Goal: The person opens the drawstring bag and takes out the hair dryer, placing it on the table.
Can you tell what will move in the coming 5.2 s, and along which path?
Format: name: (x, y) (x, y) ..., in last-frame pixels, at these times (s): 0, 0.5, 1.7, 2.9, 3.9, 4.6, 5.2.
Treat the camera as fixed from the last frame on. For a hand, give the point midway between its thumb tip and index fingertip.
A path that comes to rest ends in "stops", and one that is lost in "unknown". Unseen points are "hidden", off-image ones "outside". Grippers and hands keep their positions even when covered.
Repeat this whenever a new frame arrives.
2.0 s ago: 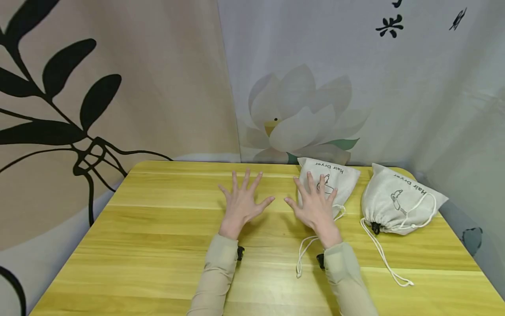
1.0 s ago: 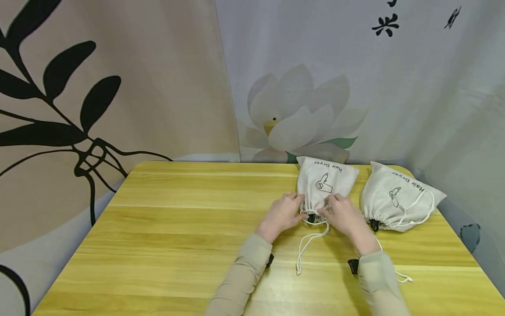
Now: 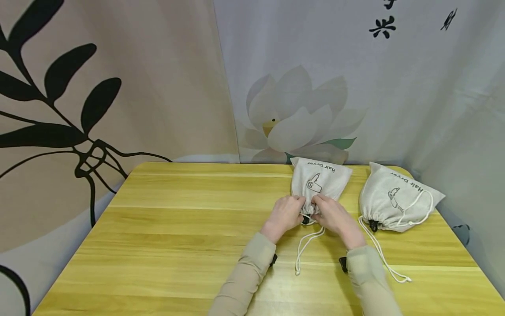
beige drawstring hair dryer bag: (317, 183) (297, 182) (269, 182) (269, 183) stops
left hand: (296, 210) (282, 212) (259, 213) (255, 214) (253, 212) (247, 210) (242, 209)
right hand: (308, 211) (294, 210) (270, 209) (271, 210) (276, 209) (283, 205) (288, 205)

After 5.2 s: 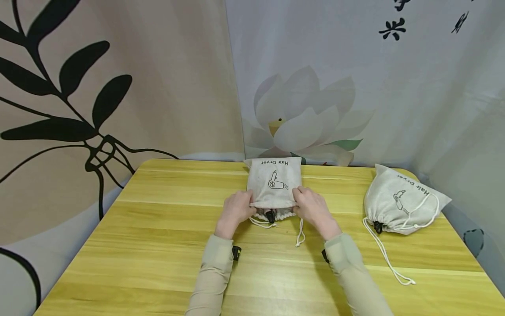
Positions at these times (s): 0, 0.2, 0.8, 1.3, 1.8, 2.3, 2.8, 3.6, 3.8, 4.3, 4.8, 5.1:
beige drawstring hair dryer bag: (275, 185) (274, 185) (273, 185) (272, 185) (273, 184) (273, 179) (273, 179) (272, 179) (272, 180) (272, 186) (274, 194) (276, 198)
pink hair dryer with black cord: (270, 212) (270, 212) (270, 212) (270, 212) (270, 212) (270, 212) hidden hidden hidden hidden (247, 221) (245, 221)
left hand: (247, 207) (245, 207) (240, 206) (240, 204) (241, 203) (251, 199) (262, 201) (257, 206) (258, 206) (258, 205) (248, 211) (246, 212)
right hand: (293, 204) (293, 204) (299, 205) (281, 205) (266, 202) (270, 188) (269, 187) (262, 194) (262, 198) (279, 197) (306, 182) (312, 185)

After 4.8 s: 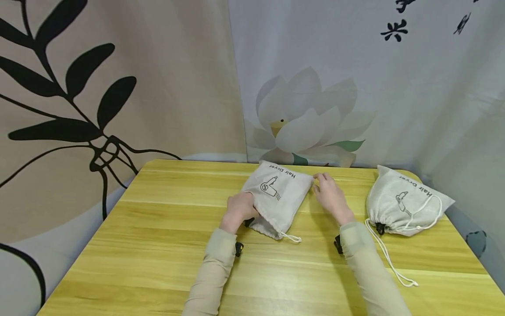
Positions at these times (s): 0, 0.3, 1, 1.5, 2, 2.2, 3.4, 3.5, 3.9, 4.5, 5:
beige drawstring hair dryer bag: (276, 195) (278, 198) (278, 201) (280, 202) (281, 203) (280, 204) (279, 206) (279, 206) (283, 213) stops
pink hair dryer with black cord: (249, 220) (247, 220) (246, 207) stops
left hand: (250, 212) (248, 213) (244, 212) (240, 213) (237, 216) (240, 215) (239, 211) (239, 211) (239, 212) (241, 209) (240, 207)
right hand: (308, 183) (314, 186) (317, 189) (320, 191) (322, 193) (317, 192) (320, 196) (318, 195) (300, 182) (292, 185) (299, 184)

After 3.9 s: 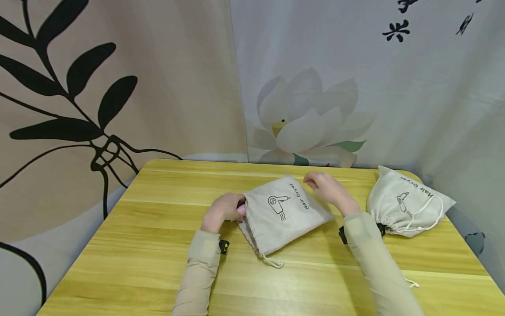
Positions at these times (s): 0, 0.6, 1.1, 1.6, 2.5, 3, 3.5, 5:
beige drawstring hair dryer bag: (283, 213) (285, 216) (286, 215) (289, 211) (293, 205) (291, 208) (289, 205) (283, 192)
pink hair dryer with black cord: (241, 210) (244, 209) (244, 208) (243, 207) (242, 207) (245, 206) (244, 206) (248, 198)
right hand: (301, 182) (293, 185) (300, 184) (307, 180) (315, 180) (309, 187) (309, 193) (300, 200)

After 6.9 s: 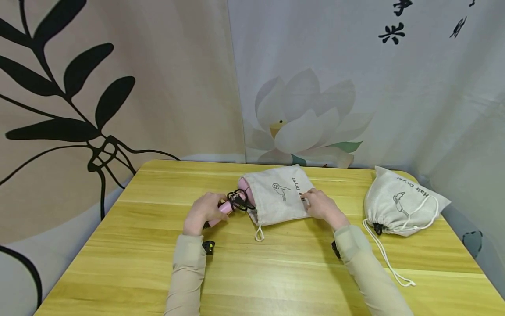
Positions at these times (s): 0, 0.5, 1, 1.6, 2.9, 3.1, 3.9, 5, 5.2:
beige drawstring hair dryer bag: (279, 196) (279, 195) (278, 196) (278, 196) (278, 196) (278, 196) (283, 193) (277, 206) (274, 210)
pink hair dryer with black cord: (236, 199) (235, 199) (233, 199) (232, 199) (230, 200) (229, 199) (221, 191) (188, 183) (185, 182)
left hand: (224, 208) (222, 209) (220, 210) (219, 210) (216, 211) (214, 211) (200, 207) (174, 206) (170, 204)

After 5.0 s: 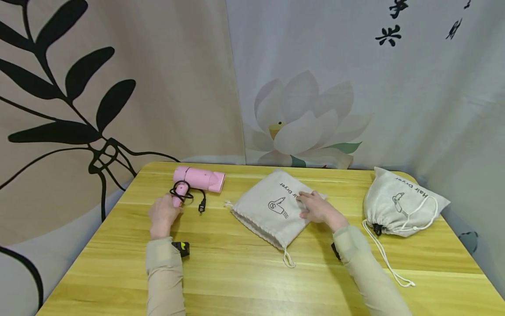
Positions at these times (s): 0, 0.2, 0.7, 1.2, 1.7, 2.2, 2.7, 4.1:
beige drawstring hair dryer bag: (276, 207) (274, 211) (273, 215) (273, 215) (275, 215) (273, 215) (268, 211) (246, 202)
beige drawstring hair dryer bag: (402, 203) (402, 203) (402, 203) (402, 203) (404, 201) (403, 202) (398, 199) (347, 189)
left hand: (174, 208) (170, 205) (168, 205) (217, 192) (267, 221) (265, 225) (261, 221) (240, 211)
right hand: (293, 206) (290, 208) (288, 210) (308, 192) (369, 195) (371, 202) (365, 200) (322, 195)

